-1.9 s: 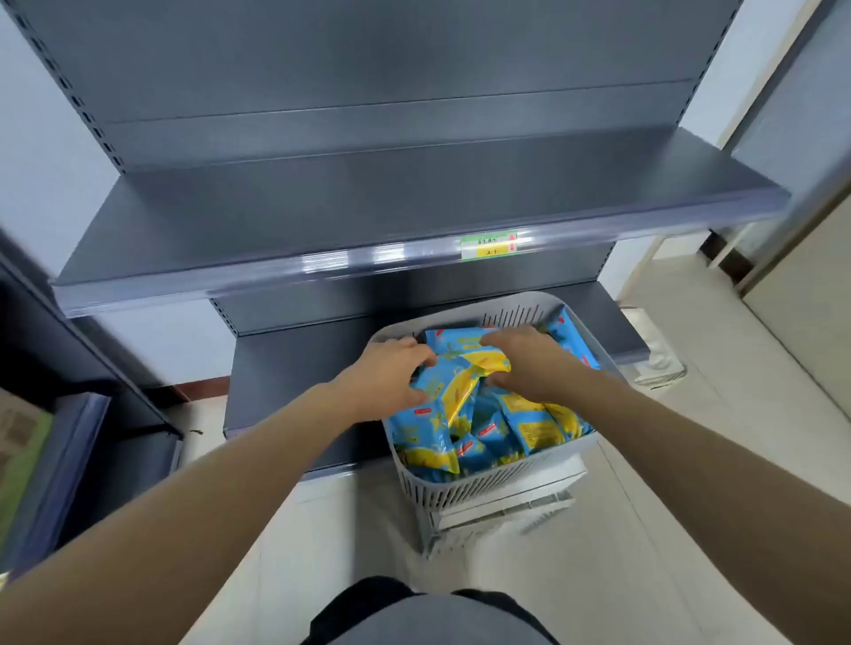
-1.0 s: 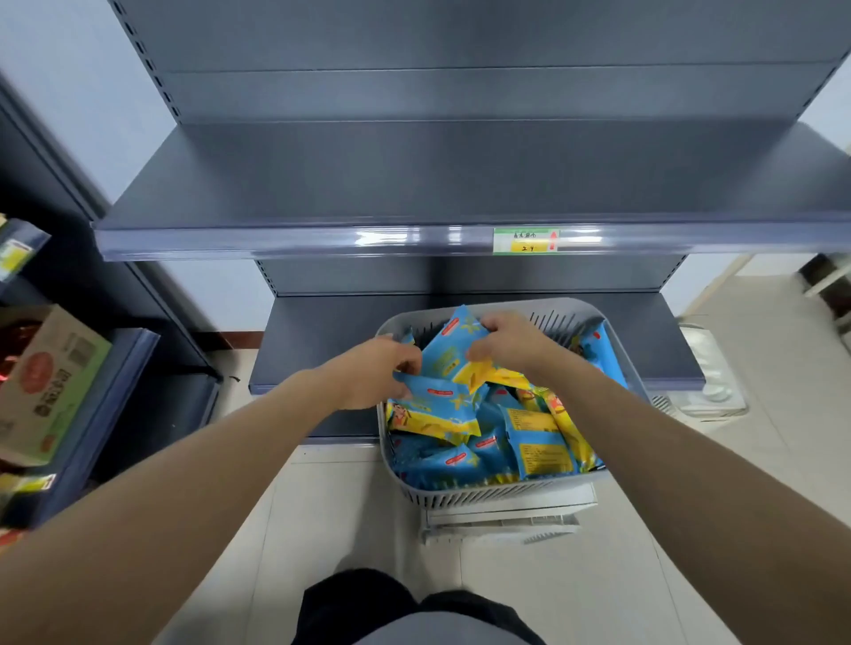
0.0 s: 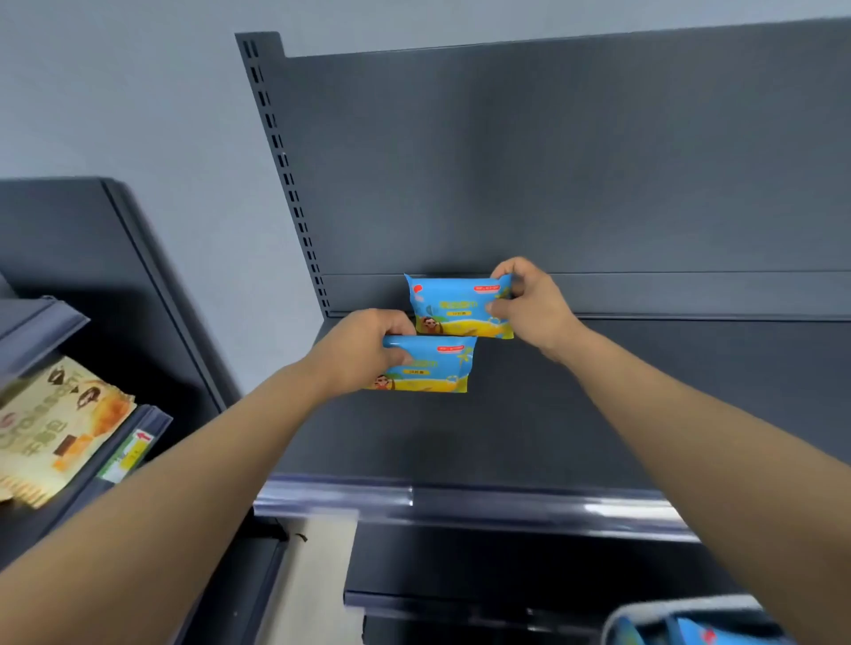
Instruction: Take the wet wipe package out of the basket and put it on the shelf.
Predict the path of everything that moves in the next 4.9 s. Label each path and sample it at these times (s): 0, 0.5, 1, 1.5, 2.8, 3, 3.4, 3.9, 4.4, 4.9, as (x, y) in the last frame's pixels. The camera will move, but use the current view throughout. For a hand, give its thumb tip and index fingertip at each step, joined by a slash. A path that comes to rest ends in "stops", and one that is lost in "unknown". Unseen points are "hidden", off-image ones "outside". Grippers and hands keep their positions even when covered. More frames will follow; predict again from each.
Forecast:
blue and yellow wet wipe pack: (460, 307) (425, 300) (424, 293) stops
blue and yellow wet wipe pack: (425, 364) (407, 338) (411, 322) (421, 311) (407, 322) stops
left hand: (408, 356)/(410, 350) (390, 326)/(396, 318) (398, 310)/(399, 300) (407, 303)/(406, 277) outside outside outside outside outside outside
right hand: (492, 309)/(496, 284) (448, 297)/(455, 281) (449, 286)/(450, 283) (471, 280)/(470, 276) outside outside outside outside/(788, 638) outside outside

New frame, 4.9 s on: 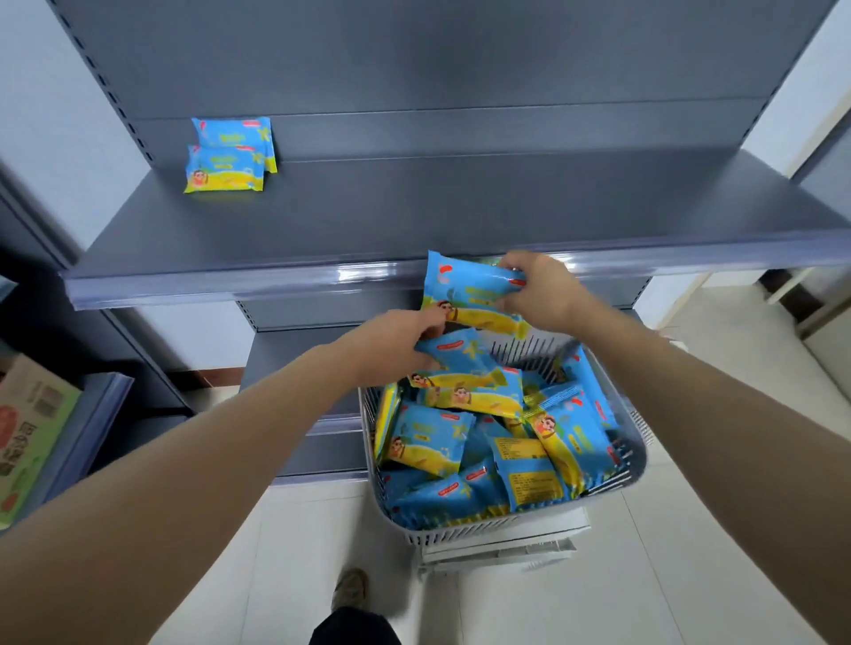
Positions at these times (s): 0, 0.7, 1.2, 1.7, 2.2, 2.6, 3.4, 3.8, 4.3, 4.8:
blue and yellow wet wipe pack: (473, 294) (263, 161) (217, 173) (224, 159) stops
blue and yellow wet wipe pack: (449, 362) (189, 215) (163, 203) (202, 187) (230, 187) (221, 182) stops
blue and yellow wet wipe pack: hidden hidden hidden hidden hidden hidden (573, 436) (573, 436) (572, 442) (525, 459)
left hand: (435, 364)/(438, 340) (169, 220)/(176, 198) (145, 192)/(153, 185) (175, 182)/(189, 165) (208, 180)/(207, 152) (217, 137)/(214, 100) (398, 103)/outside (477, 365)/(488, 321) (423, 435)/(439, 396) (416, 431)/(432, 400)
right hand: (498, 303)/(498, 284) (283, 153)/(273, 133) (240, 169)/(238, 152) (259, 160)/(257, 140) (259, 136)/(259, 120) (251, 112)/(251, 79) (474, 88)/outside (518, 360)/(502, 316) (539, 469)/(510, 428) (542, 452)/(529, 439)

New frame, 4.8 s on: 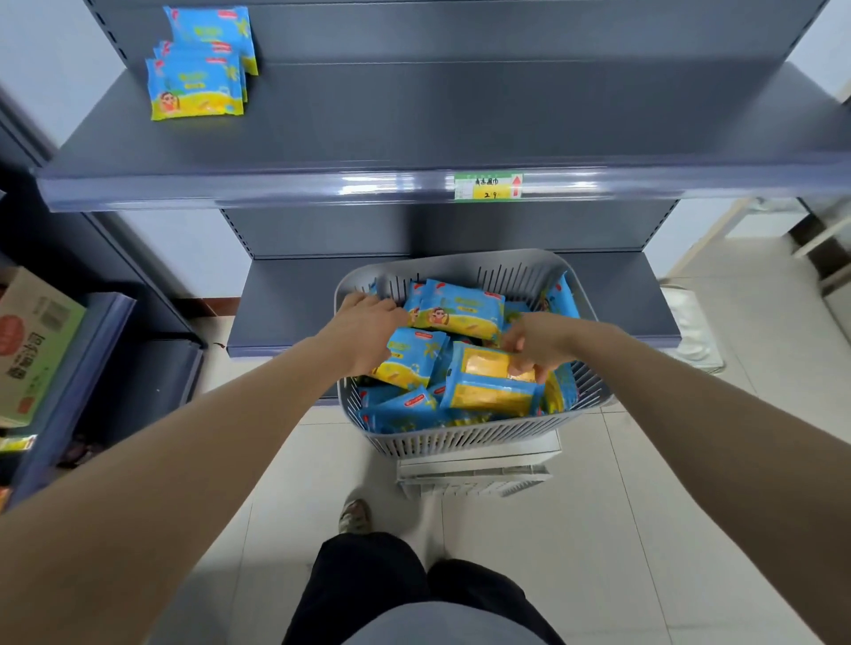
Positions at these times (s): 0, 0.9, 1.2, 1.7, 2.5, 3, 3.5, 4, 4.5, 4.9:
blue and yellow wet wipe pack: (495, 379) (526, 327) (477, 214) (260, 73) (190, 79) stops
blue and yellow wet wipe pack: (408, 358) (408, 356) (390, 265) (191, 163) (124, 95) (167, 106) (178, 115) stops
left hand: (388, 346)/(406, 318) (402, 334)/(411, 316) (393, 265)/(383, 244) (180, 154)/(183, 131) (105, 93)/(118, 78) (172, 102)/(180, 77) (188, 95)/(178, 47) (271, 70)/(269, 5) (400, 213)/(401, 155) (357, 281)/(362, 249)
right hand: (511, 371)/(501, 360) (522, 295)/(519, 290) (495, 189)/(486, 152) (284, 73)/(282, 55) (207, 88)/(211, 71) (239, 68)/(239, 61) (226, 37)/(236, 7) (317, 42)/outside (473, 190)/(473, 144) (467, 269)/(454, 241)

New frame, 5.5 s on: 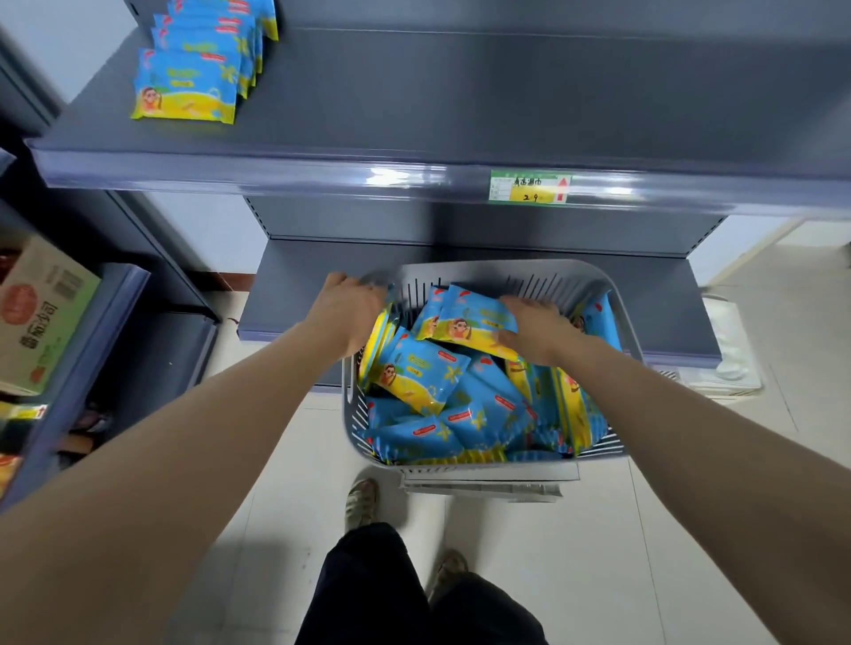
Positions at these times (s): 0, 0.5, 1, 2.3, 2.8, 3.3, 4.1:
blue and yellow wet wipe pack: (472, 322) (490, 314) (491, 290) outside (218, 26) (191, 47) (205, 50)
blue and yellow wet wipe pack: (376, 346) (403, 346) (408, 349) (208, 66) (185, 92) (163, 87) (173, 91)
left hand: (351, 310)/(379, 294) (403, 342)/(410, 322) (413, 371)/(407, 310) (161, 45)/(179, 23) (154, 71)/(165, 53) (140, 82)/(134, 56) (169, 94)/(149, 25)
right hand: (493, 334)/(505, 298) (512, 326)/(517, 311) (511, 296)/(513, 276) outside (241, 8)/outside (221, 57)/(222, 40) outside

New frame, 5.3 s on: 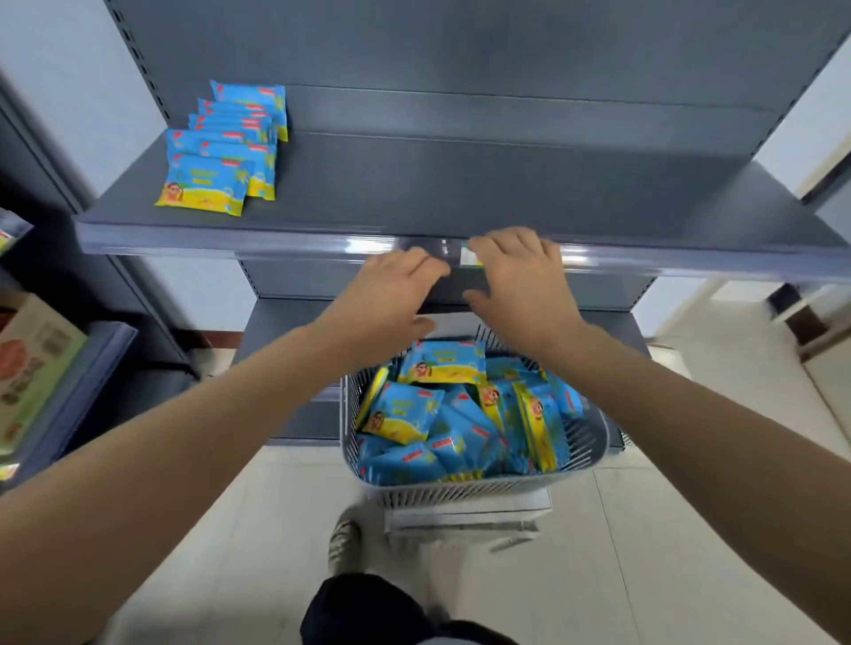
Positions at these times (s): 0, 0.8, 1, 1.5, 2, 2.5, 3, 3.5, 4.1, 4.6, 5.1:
blue and yellow wet wipe pack: (465, 432) (472, 439) (492, 426) (492, 261) (378, 81) (337, 96) (337, 101) (348, 116) stops
blue and yellow wet wipe pack: (402, 412) (410, 404) (410, 409) (408, 331) (296, 157) (311, 121) (325, 120) (331, 116) (327, 133) stops
left hand: (434, 319)/(445, 265) (394, 399)/(422, 363) (393, 413)/(418, 364) (400, 324)/(402, 311) (293, 162)/(296, 149) (310, 120)/(317, 109) (317, 114)/(325, 105) (323, 108)/(329, 93) (328, 102)/(331, 74) (330, 38)/outside (375, 14)/outside
right hand: (470, 290)/(472, 242) (475, 424)/(468, 406) (507, 407)/(505, 402) (523, 242)/(519, 239) (414, 73)/(411, 55) (365, 102)/(363, 82) (364, 109)/(364, 99) (378, 93)/(381, 89) (368, 79)/(375, 68) (367, 37)/(373, 2) (450, 3)/outside

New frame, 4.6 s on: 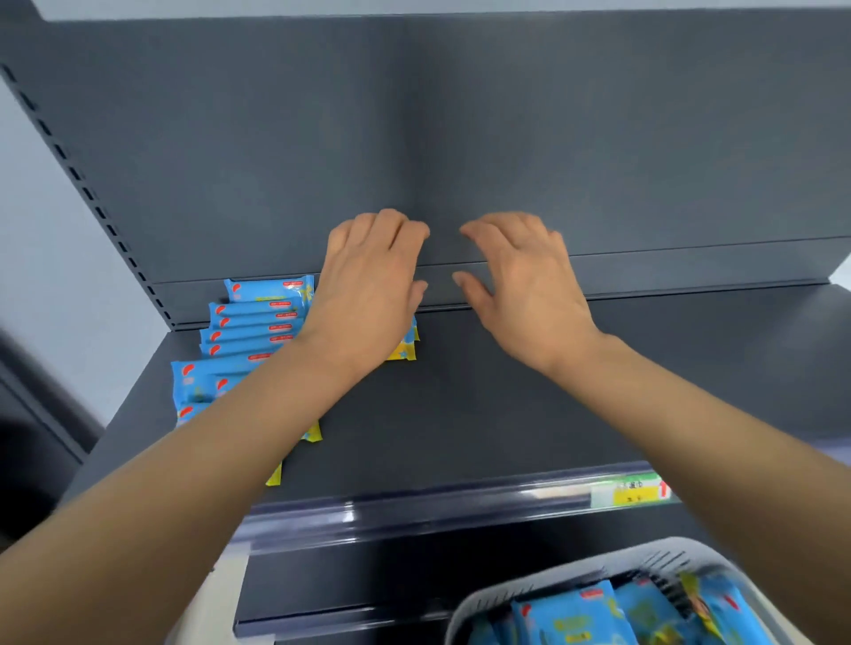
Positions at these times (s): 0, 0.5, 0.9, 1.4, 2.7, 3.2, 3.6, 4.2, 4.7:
blue and yellow wet wipe pack: (574, 620) (574, 620) (574, 620) (574, 620) (558, 643) (623, 571) (566, 386) (400, 349) (376, 327)
blue and yellow wet wipe pack: hidden outside outside outside outside outside (599, 537) (405, 419) (393, 378)
left hand: (412, 277)/(414, 233) (801, 536)/(834, 383) unknown
right hand: (464, 274)/(466, 231) outside unknown

